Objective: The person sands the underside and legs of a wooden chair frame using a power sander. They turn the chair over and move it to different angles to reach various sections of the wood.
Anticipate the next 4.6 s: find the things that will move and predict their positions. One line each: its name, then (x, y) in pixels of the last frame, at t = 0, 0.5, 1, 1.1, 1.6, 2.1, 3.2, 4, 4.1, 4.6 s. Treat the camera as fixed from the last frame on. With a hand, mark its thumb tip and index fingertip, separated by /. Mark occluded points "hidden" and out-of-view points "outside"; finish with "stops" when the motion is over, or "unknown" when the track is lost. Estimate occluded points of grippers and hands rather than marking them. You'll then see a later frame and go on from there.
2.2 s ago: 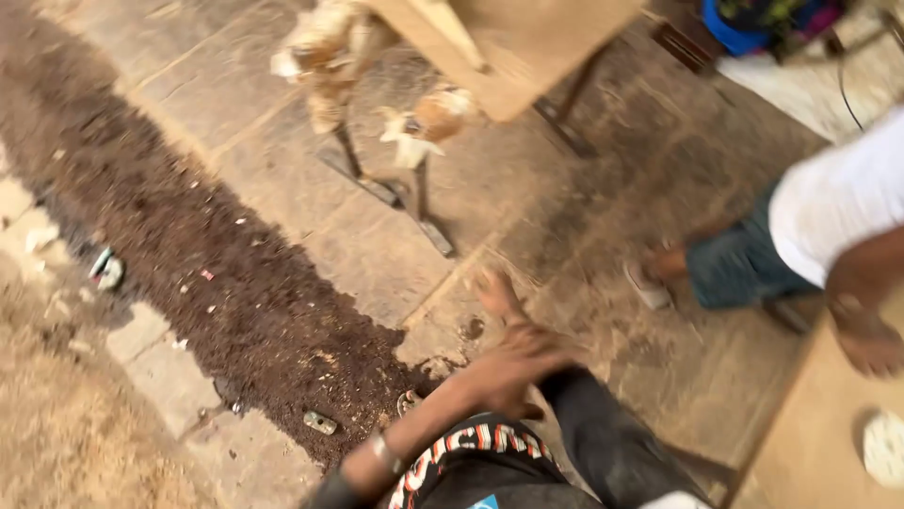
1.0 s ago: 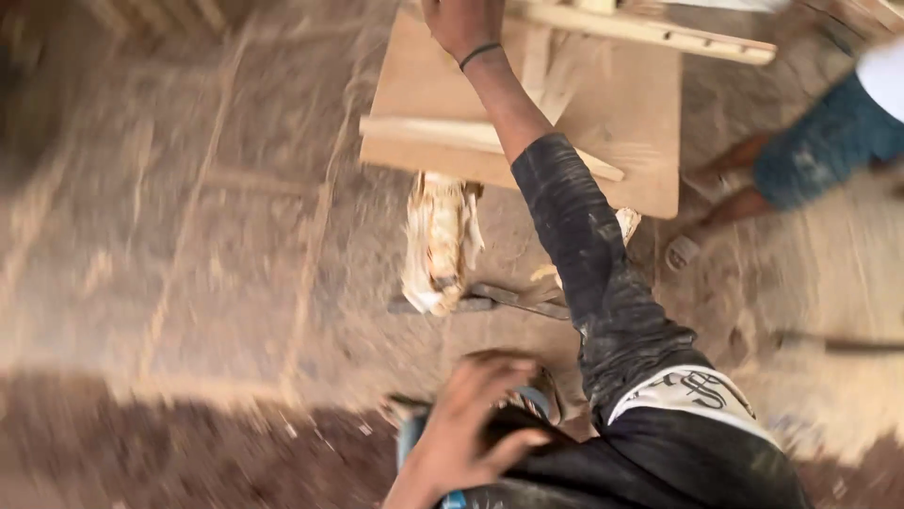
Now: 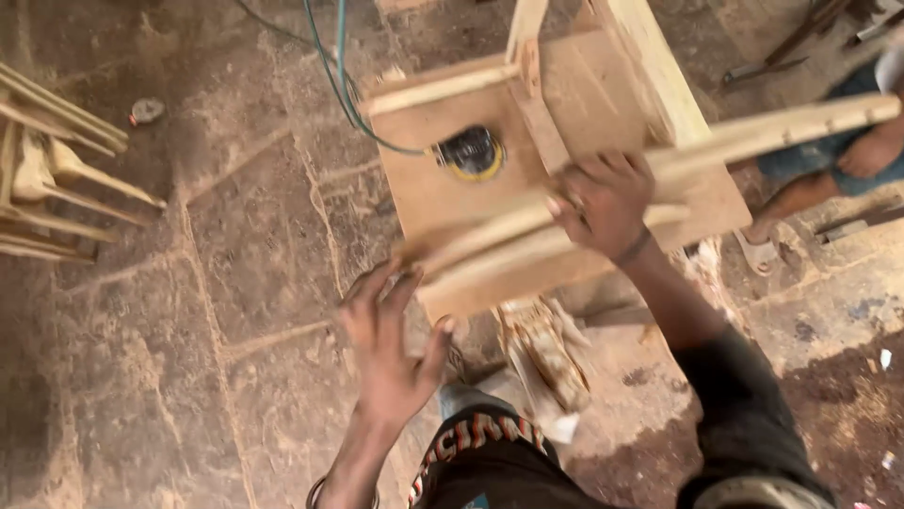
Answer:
wooden chair frame: (579, 148) (531, 61) (536, 135) (530, 140) (527, 105) (548, 64) (542, 54) stops
black and yellow power sander with hose: (473, 151) (473, 151) (473, 151) (473, 151) (486, 176) (485, 160) (479, 156) (482, 149) stops
left hand: (447, 322)/(420, 278) (439, 261)/(445, 245) (328, 72)/(328, 53) (340, 26)/outside (386, 1)/outside outside outside outside stops
right hand: (548, 199)/(554, 182) (574, 183)/(572, 182) (516, 224)/(551, 222) (478, 201)/(512, 198) (478, 171)/(514, 170) (477, 171)/(505, 160) (478, 168)/(502, 158) (479, 161)/(505, 152) stops

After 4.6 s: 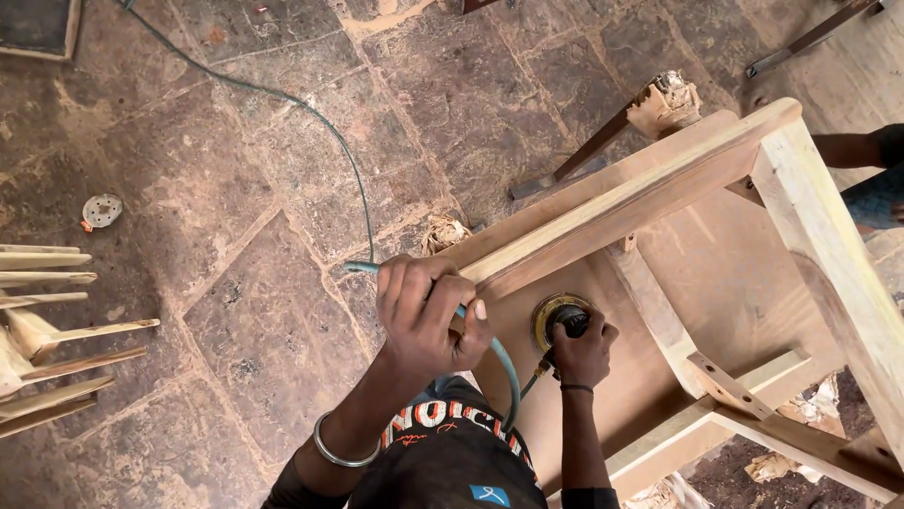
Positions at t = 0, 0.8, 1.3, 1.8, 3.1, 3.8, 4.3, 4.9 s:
wooden chair frame: (699, 311) (698, 316) (701, 313) (701, 315) (673, 313) (668, 327) (678, 323) (675, 304)
brown fibreboard sheet: (657, 311) (657, 311) (657, 311) (657, 311) (625, 331) (608, 306) (615, 307) (616, 316)
left hand: (479, 300)/(466, 293) (479, 301)/(466, 294) (477, 301)/(464, 294) (480, 303)/(467, 295) (457, 252)/(434, 232) (457, 251)/(438, 230) (453, 265)/(439, 251) (447, 276)/(442, 267)
right hand: (559, 327)/(586, 308) (560, 329)/(591, 311) (561, 331)/(588, 309) (560, 330)/(589, 308) (709, 459)/(700, 456) (734, 412)/(716, 416) (710, 412)/(709, 415) (601, 391)/(621, 388)

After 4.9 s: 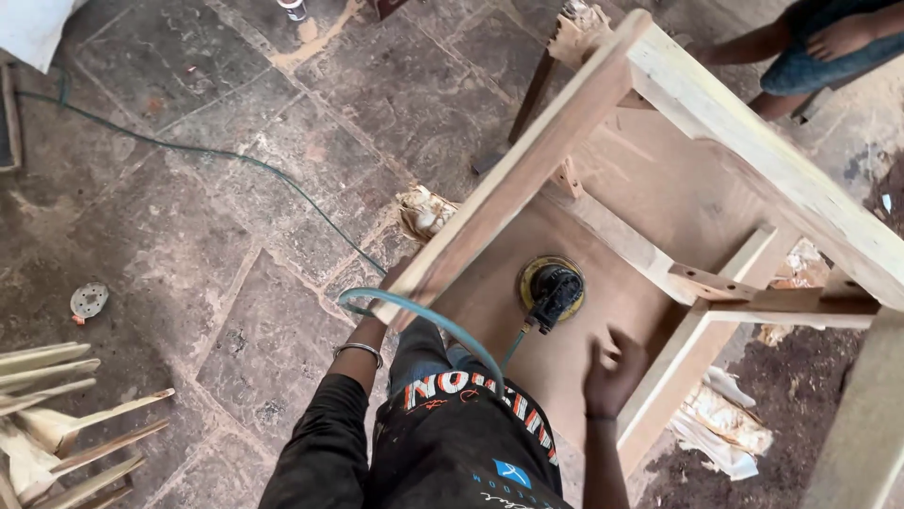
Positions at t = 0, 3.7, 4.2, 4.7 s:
wooden chair frame: (650, 240) (648, 202) stops
black and yellow power sander with hose: (552, 291) (812, 180) (816, 205) (708, 133)
brown fibreboard sheet: (600, 269) (608, 219) stops
right hand: (597, 341)/(616, 332) (834, 193)/(868, 164) (828, 215)/(862, 186) (732, 164)/(745, 113)

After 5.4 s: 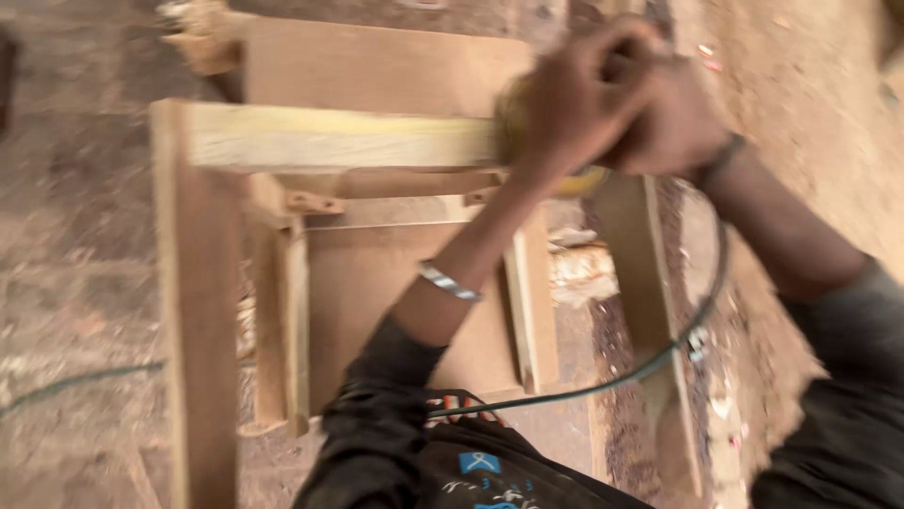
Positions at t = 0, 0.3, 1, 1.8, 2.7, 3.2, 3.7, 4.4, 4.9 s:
wooden chair frame: (403, 226) (403, 226) (403, 226) (403, 226) (403, 226) (428, 203) (421, 219) (403, 227) (403, 221)
black and yellow power sander with hose: (568, 127) (552, 134) (346, 132) (378, 114) (559, 83) (464, 46) (348, 0) (208, 23) (174, 30)
left hand: (661, 61)/(642, 55) (609, 59)/(606, 43) (284, 15)/outside outside (416, 46)/(397, 13) (288, 317)/(210, 233) (265, 320)/(202, 241) (263, 332)/(205, 248) (263, 333)/(211, 254)
right hand: (595, 143)/(590, 98) (588, 145)/(585, 107) (391, 121)/(368, 77) (411, 103)/(365, 87) (538, 87)/(544, 18) unknown

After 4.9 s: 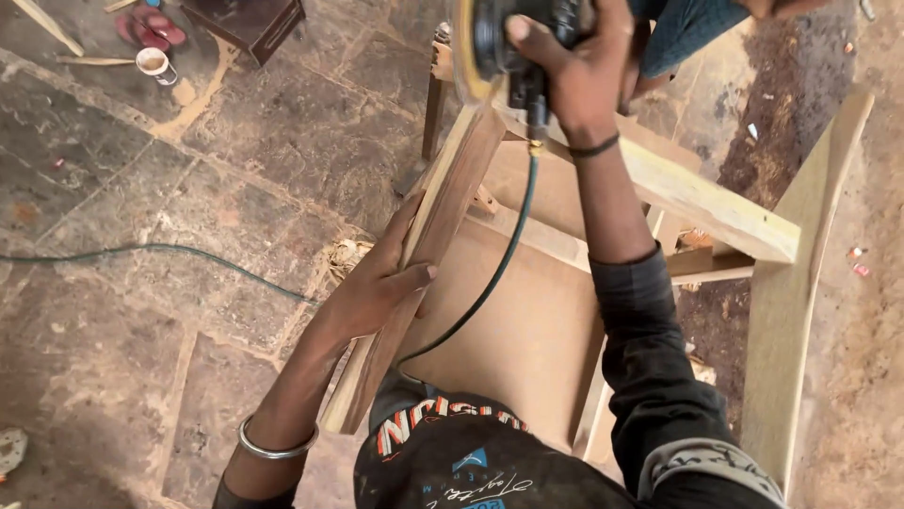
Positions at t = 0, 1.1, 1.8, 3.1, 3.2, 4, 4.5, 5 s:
wooden chair frame: (565, 247) (566, 247) (578, 265) (581, 266) (580, 261) (610, 266) (600, 263) (590, 268)
black and yellow power sander with hose: (508, 40) hidden (497, 205) (518, 249) (521, 250) (507, 195) (496, 227) (494, 222)
left hand: (431, 272)/(421, 196) (421, 269)/(421, 194) (414, 328)/(414, 222) (403, 315)/(409, 230) (406, 310)/(409, 230) (417, 379)/(409, 266) (411, 380)/(413, 274) (419, 376)/(418, 263)

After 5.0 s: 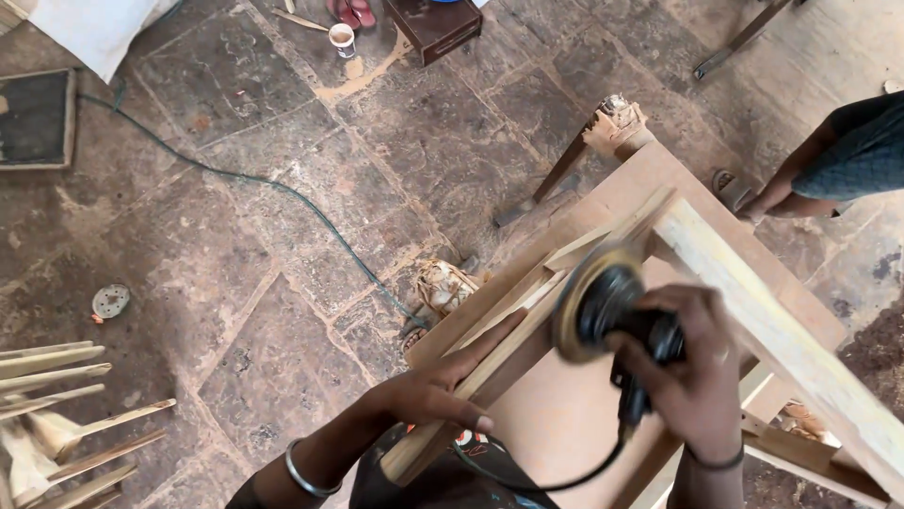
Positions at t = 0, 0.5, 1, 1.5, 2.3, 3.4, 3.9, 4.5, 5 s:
wooden chair frame: (678, 382) (695, 386) (679, 376) (683, 384) (671, 403) (651, 368) stops
black and yellow power sander with hose: (612, 311) (608, 318) (600, 306) (500, 426) (467, 472) (594, 312) (541, 349) (528, 359) (430, 454)
left hand: (487, 432)/(516, 316) (487, 371)/(514, 299) (460, 341)/(511, 292) (452, 319)/(530, 303) (443, 315)/(533, 302) (307, 327)/(359, 274) (548, 363)/(530, 329) (537, 376)/(532, 335) (438, 476)/(430, 408)
right hand: (616, 347)/(645, 309) (609, 351)/(639, 309) (603, 339)/(633, 298) (505, 471)/(526, 431) outside/(488, 483) (592, 324)/(626, 308) (532, 352)/(561, 335) (550, 433)/(563, 405) outside

